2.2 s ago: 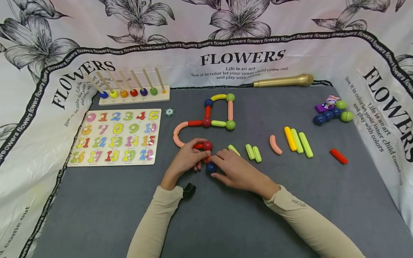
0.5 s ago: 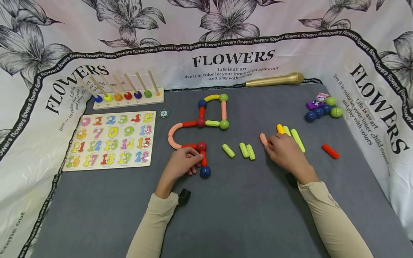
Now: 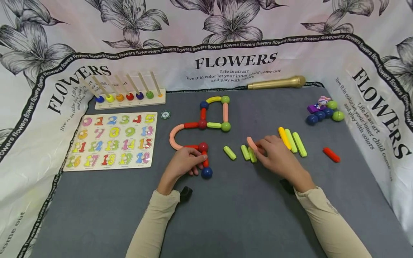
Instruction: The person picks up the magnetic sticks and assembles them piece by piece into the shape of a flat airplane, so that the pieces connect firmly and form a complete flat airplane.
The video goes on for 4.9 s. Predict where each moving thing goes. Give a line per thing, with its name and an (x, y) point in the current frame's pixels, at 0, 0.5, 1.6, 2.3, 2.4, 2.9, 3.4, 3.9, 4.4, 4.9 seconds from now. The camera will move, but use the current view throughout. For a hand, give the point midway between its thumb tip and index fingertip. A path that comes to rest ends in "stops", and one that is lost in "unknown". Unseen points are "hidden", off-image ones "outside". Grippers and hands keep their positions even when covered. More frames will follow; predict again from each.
curved pink magnetic stick: (252, 145) (227, 159) (218, 183) (218, 183) (218, 183) (218, 183) (218, 183) (218, 183) (218, 183) (222, 182)
dark blue magnetic ball: (312, 120) (312, 120) (312, 120) (312, 120) (312, 120) (311, 123) (310, 127) (315, 131) (295, 141) (275, 151)
left hand: (209, 158) (208, 158) (208, 158) (209, 157) (209, 157) (208, 158) (208, 158) (208, 158) (206, 155) (223, 172)
right hand: (258, 151) (234, 165) (226, 184) (260, 152) (271, 141) (302, 122) (308, 127) (312, 130) (292, 139) (273, 151)

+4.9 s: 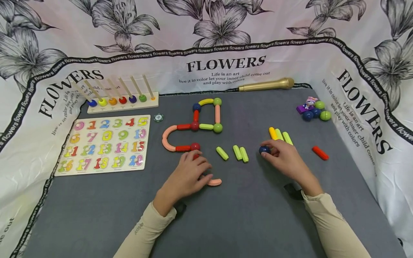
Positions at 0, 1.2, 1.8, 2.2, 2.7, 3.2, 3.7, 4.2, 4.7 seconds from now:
dark blue magnetic ball: (265, 150) (224, 173) (225, 178) stops
short light green magnetic stick: (222, 153) (222, 153) (225, 150) (245, 149) (257, 147) stops
short light green magnetic stick: (237, 153) (237, 153) (248, 150) (255, 148) (265, 146) stops
long light green magnetic stick: (288, 138) (288, 138) (288, 138) (288, 138) (288, 138) (290, 142) (265, 144) (226, 160) (226, 158)
left hand: (215, 172) (219, 182) stops
right hand: (263, 150) (228, 171) (232, 155) (251, 153) (270, 145) (297, 151) (266, 153) (230, 167) (229, 165)

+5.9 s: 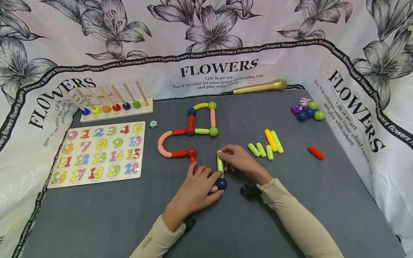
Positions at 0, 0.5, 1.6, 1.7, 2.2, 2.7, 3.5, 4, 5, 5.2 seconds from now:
curved pink magnetic stick: (214, 189) hidden hidden hidden hidden hidden hidden hidden (203, 190) (203, 190)
dark blue magnetic ball: (302, 116) (302, 116) (298, 116) (299, 116) (300, 118) (256, 127) (216, 145) (215, 150) stops
short light green magnetic stick: (254, 150) (254, 150) (254, 150) (254, 150) (254, 150) (254, 150) (254, 150) (254, 150) (223, 136) (206, 140)
left hand: (225, 183) (230, 182) (229, 183) (229, 182) (228, 181) (228, 180) (229, 179) (229, 180) (194, 148) (196, 149)
right hand: (221, 154) (240, 149) (299, 115) (301, 114) (301, 120) (258, 126) (217, 145) (241, 137) (225, 139) (211, 142)

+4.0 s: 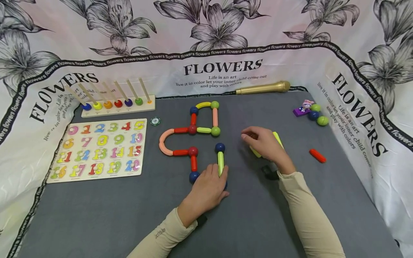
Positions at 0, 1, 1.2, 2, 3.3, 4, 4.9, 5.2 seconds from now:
short light green magnetic stick: (255, 152) (226, 135) (208, 139) (204, 150) stops
long yellow magnetic stick: (272, 142) (272, 142) (272, 142) (272, 142) (273, 141) (240, 134) (231, 133) (232, 133)
left hand: (231, 180) (197, 147) (198, 148) stops
right hand: (244, 137) (228, 138) (213, 141) (207, 152) (275, 140) (244, 136) (238, 135) (239, 136)

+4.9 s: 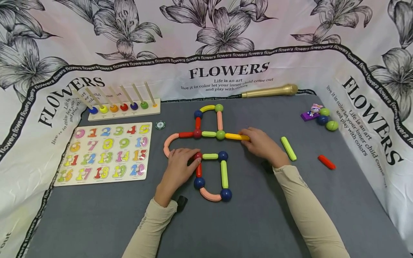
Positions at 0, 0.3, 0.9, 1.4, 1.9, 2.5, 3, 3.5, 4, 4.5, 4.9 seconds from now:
long light green magnetic stick: (288, 148) (288, 148) (288, 147) (277, 142) (244, 147) (237, 148) stops
right hand: (243, 139) (245, 140) (284, 138) (278, 134) (251, 140) (248, 141) (247, 139) (248, 138) (250, 138) (272, 135) (301, 130)

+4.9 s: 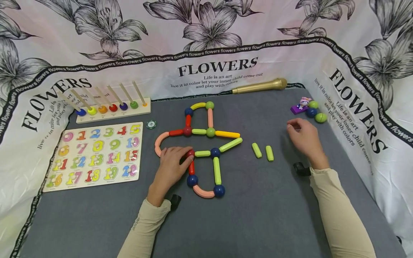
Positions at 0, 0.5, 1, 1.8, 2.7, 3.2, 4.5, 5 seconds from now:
dark blue magnetic ball: (312, 113) (309, 114) (302, 120) (244, 136) stops
short light green magnetic stick: (257, 150) (257, 150) (257, 150) (257, 150) (256, 150) (257, 149) (252, 130) (252, 131)
right hand: (291, 124) (312, 113) (301, 119) (246, 135) (255, 146) (257, 148) (255, 126) (266, 130)

